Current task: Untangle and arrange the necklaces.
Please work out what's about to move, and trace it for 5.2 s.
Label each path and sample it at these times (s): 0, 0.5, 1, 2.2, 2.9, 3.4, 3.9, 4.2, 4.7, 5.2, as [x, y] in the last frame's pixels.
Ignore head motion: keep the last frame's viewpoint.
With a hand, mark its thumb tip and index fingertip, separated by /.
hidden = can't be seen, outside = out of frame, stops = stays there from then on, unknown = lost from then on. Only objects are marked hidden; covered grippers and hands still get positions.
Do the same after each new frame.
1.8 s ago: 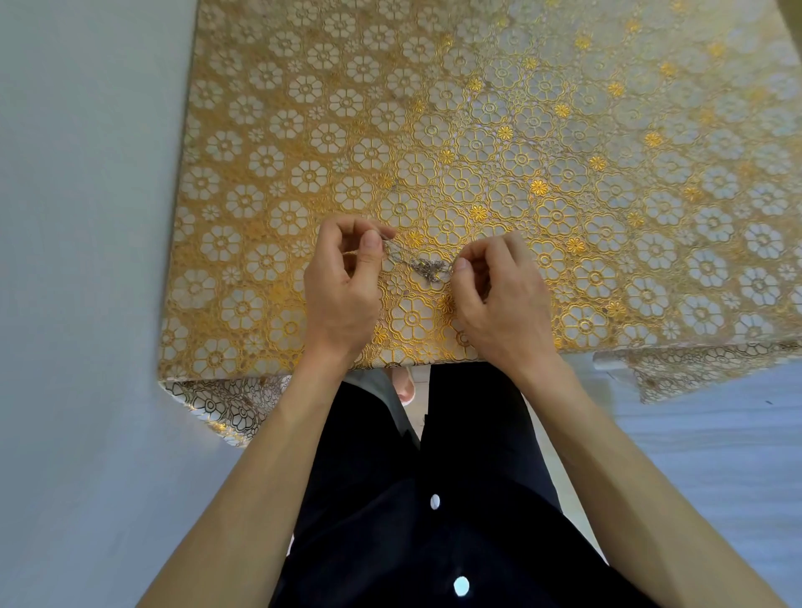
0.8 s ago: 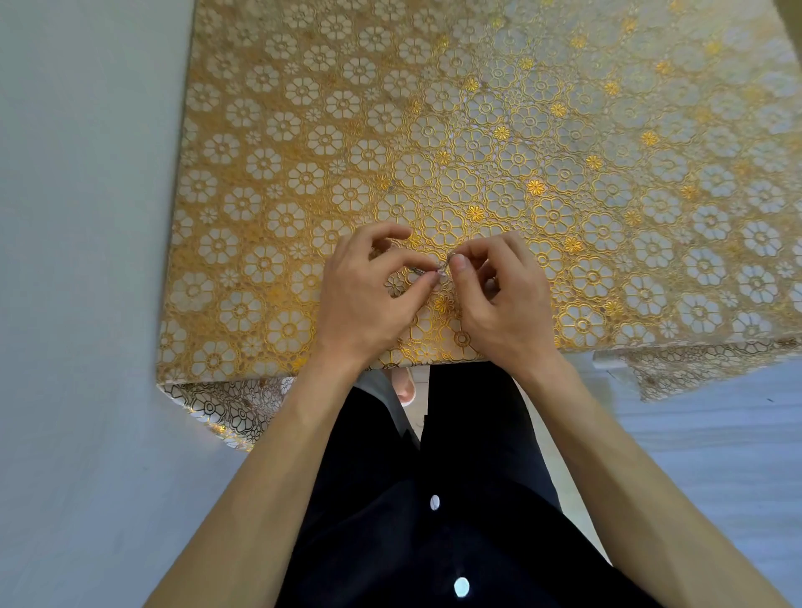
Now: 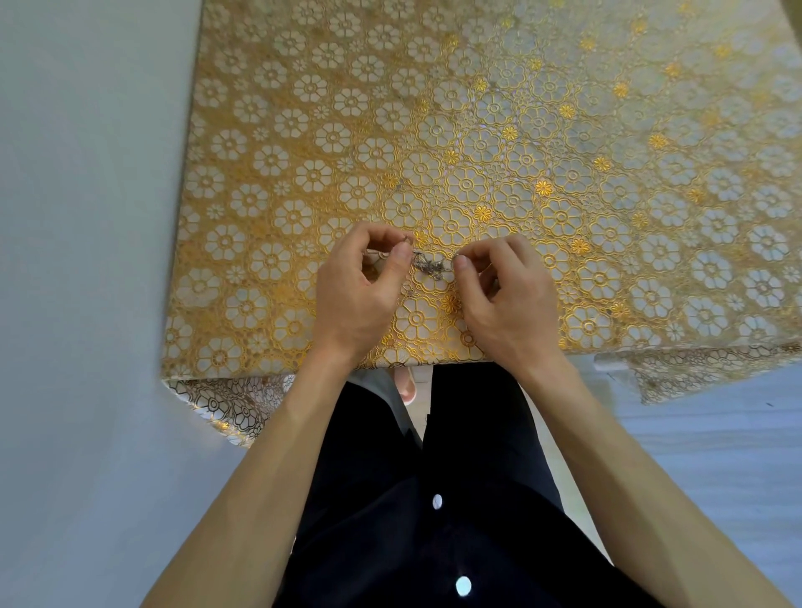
tangled bunch of silver necklaces: [427, 265] [413, 258] [408, 256] [417, 258] [418, 257] [421, 260] [410, 256] [414, 259] [411, 275] [425, 278]
left hand: [405, 241]/[407, 242] [384, 232]/[387, 235] [377, 233]/[377, 232] [384, 233]/[392, 232] [380, 233]/[388, 235] [400, 259]/[401, 245] [383, 253]/[386, 237] [413, 262]/[415, 242] [426, 269]/[426, 263] [419, 265]/[419, 262]
right hand: [462, 257]/[463, 259] [460, 260]/[461, 262] [471, 256]/[469, 253] [449, 245]/[449, 247] [456, 243]/[456, 244] [440, 261]/[438, 249] [425, 253]/[425, 250] [429, 252]/[428, 251] [436, 269]/[436, 267] [434, 271]/[437, 272]

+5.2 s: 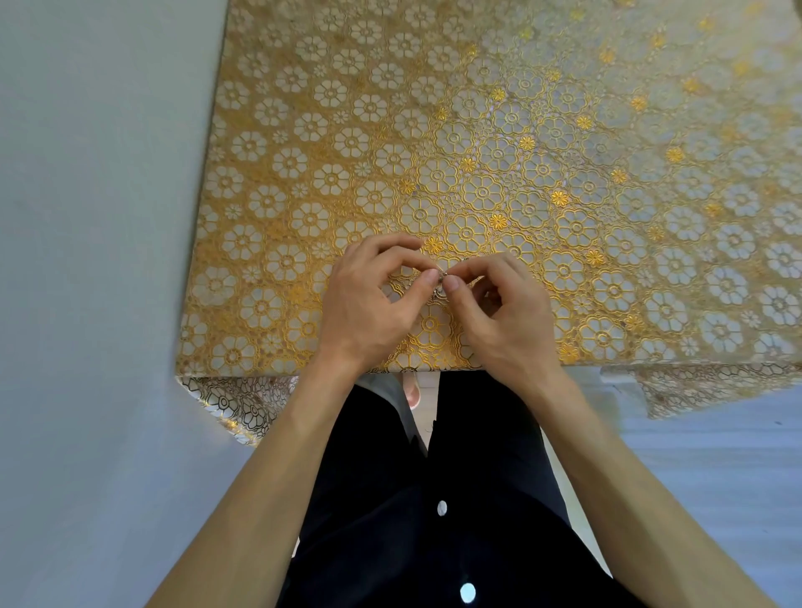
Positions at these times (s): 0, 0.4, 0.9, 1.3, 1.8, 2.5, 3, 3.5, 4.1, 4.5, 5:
tangled bunch of silver necklaces: [440, 285] [441, 277] [435, 280] [435, 280] [436, 277] [428, 268] [426, 270] [428, 282] [427, 273] [417, 271] [413, 266]
left hand: [435, 271]/[435, 268] [424, 265]/[424, 263] [419, 265]/[421, 264] [429, 264]/[427, 267] [422, 254]/[420, 259] [379, 234]/[384, 241] [398, 240]/[403, 244] [427, 262]/[434, 261] [386, 238]/[389, 241] [338, 228]/[343, 228] [359, 231]/[364, 229]
right hand: [449, 278]/[452, 279] [464, 268]/[466, 273] [454, 278]/[456, 279] [442, 282]/[448, 278] [464, 271]/[463, 277] [486, 269]/[484, 274] [476, 267]/[479, 260] [432, 280]/[431, 270] [491, 267]/[483, 269] [508, 261]/[499, 261] [481, 263]/[478, 261]

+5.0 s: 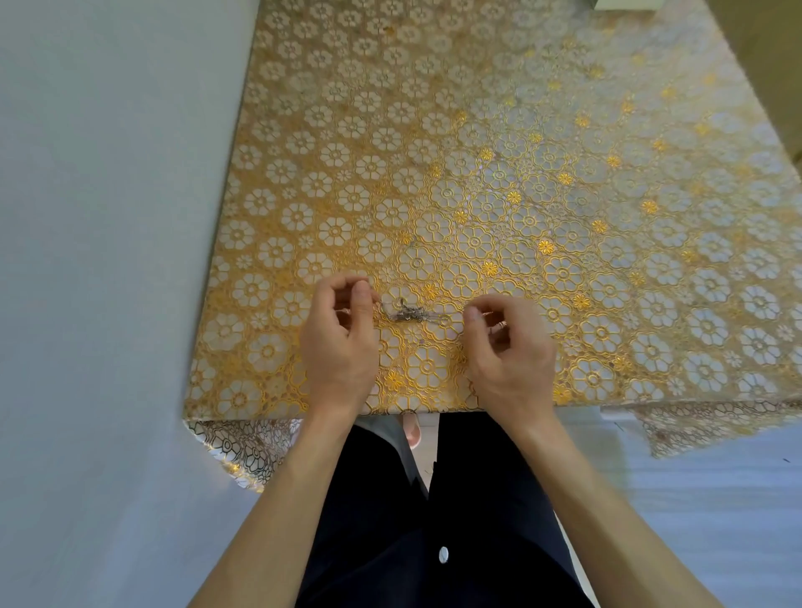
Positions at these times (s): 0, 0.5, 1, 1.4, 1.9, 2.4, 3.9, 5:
tangled bunch of silver necklaces: [411, 312] [405, 312] [408, 305] [414, 304] [421, 315] [407, 317] [398, 304] [487, 323]
left hand: [360, 281]/[365, 279] [361, 283]/[367, 283] [394, 304]/[397, 287] [416, 307]/[411, 297] [416, 305]/[417, 300] [390, 294]/[395, 300] [369, 288]/[376, 295] [483, 319]/[484, 318]
right hand: [474, 309]/[471, 307] [425, 310]/[424, 299] [422, 304]/[418, 302] [425, 298]/[420, 295] [427, 313]/[427, 308] [445, 297]/[443, 302] [492, 289]/[489, 292] [502, 321]/[498, 316]

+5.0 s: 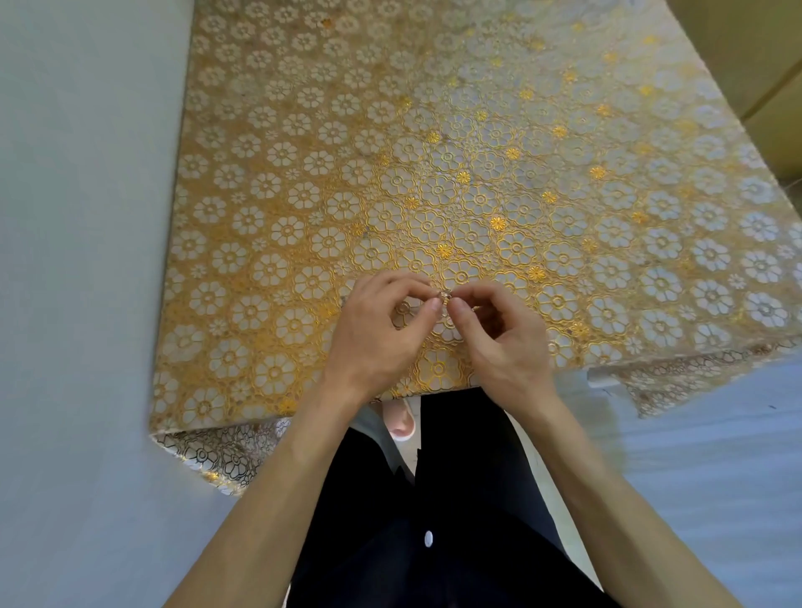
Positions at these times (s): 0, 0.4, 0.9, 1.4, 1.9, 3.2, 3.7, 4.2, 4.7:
tangled bunch of silver necklaces: [440, 305] [396, 309] hidden hidden hidden hidden [371, 307] [363, 306] [357, 303]
left hand: [436, 301]/[437, 300] [423, 290]/[421, 299] [410, 284]/[419, 312] [386, 287]/[397, 305] [396, 289]/[409, 291] [363, 266]/[369, 295] [361, 274]/[380, 280] [341, 282]/[356, 296] [275, 298]/[282, 310]
right hand: [454, 301]/[451, 296] [445, 310]/[442, 313] [445, 304]/[443, 311] [443, 305]/[442, 313] [451, 306]/[445, 308] [444, 307]/[440, 312] [451, 299]/[448, 302] [438, 310]/[437, 318] [368, 328]/[366, 325]

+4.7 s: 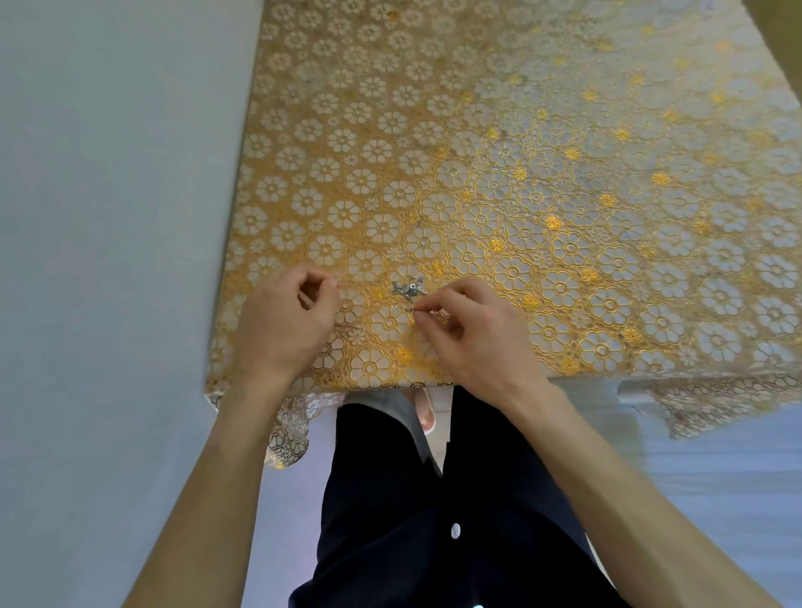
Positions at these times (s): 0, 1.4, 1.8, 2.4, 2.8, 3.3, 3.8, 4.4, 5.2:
tangled bunch of silver necklaces: [410, 288] [428, 298] [423, 301] [422, 296] [422, 293] [416, 292] hidden hidden [403, 295]
left hand: [332, 276]/[337, 289] [421, 289]/[421, 284] [445, 300]/[448, 287] [436, 291]/[430, 289] [418, 286]/[414, 284] [406, 288]/[405, 284] [456, 302]/[452, 291] [422, 296]/[414, 289] [378, 256]/[379, 260]
right hand: [419, 313]/[417, 310] [454, 302]/[460, 301] [460, 300]/[465, 304] [460, 297]/[467, 302] [472, 289]/[472, 295] [478, 287]/[477, 290] [486, 284]/[495, 267] [480, 287]/[489, 276] [433, 301]/[420, 320]

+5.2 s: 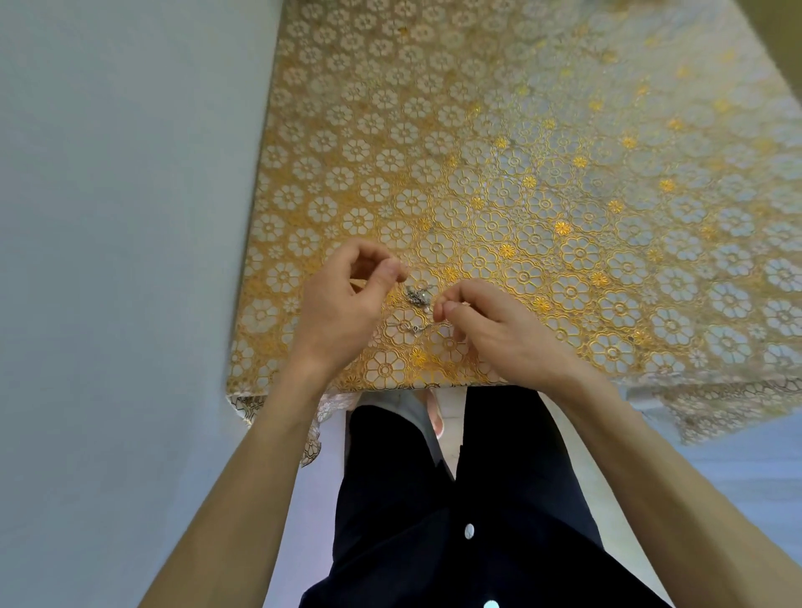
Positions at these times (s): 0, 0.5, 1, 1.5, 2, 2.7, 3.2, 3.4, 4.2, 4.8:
thin chain necklace with ring pendant: [431, 313] [462, 331] [485, 368] [512, 356] [505, 378] [533, 407] [559, 413] [584, 397] [705, 364] [782, 430]
left hand: [395, 260]/[396, 264] [323, 255]/[331, 260] [334, 306]/[336, 309] [348, 353]/[356, 344] [511, 406]/[514, 364] [501, 404]/[510, 401] [542, 402]/[543, 405] [558, 383]/[556, 393] [673, 386]/[666, 404] [566, 364]/[545, 381]
right hand: [448, 303]/[435, 322] [466, 317]/[454, 330] [493, 374]/[472, 356] [519, 363]/[509, 347] [517, 384]/[499, 370] [549, 408]/[549, 389] [569, 426]/[568, 420] [596, 401]/[595, 405] [711, 376]/[705, 370] [768, 432]/[767, 429]

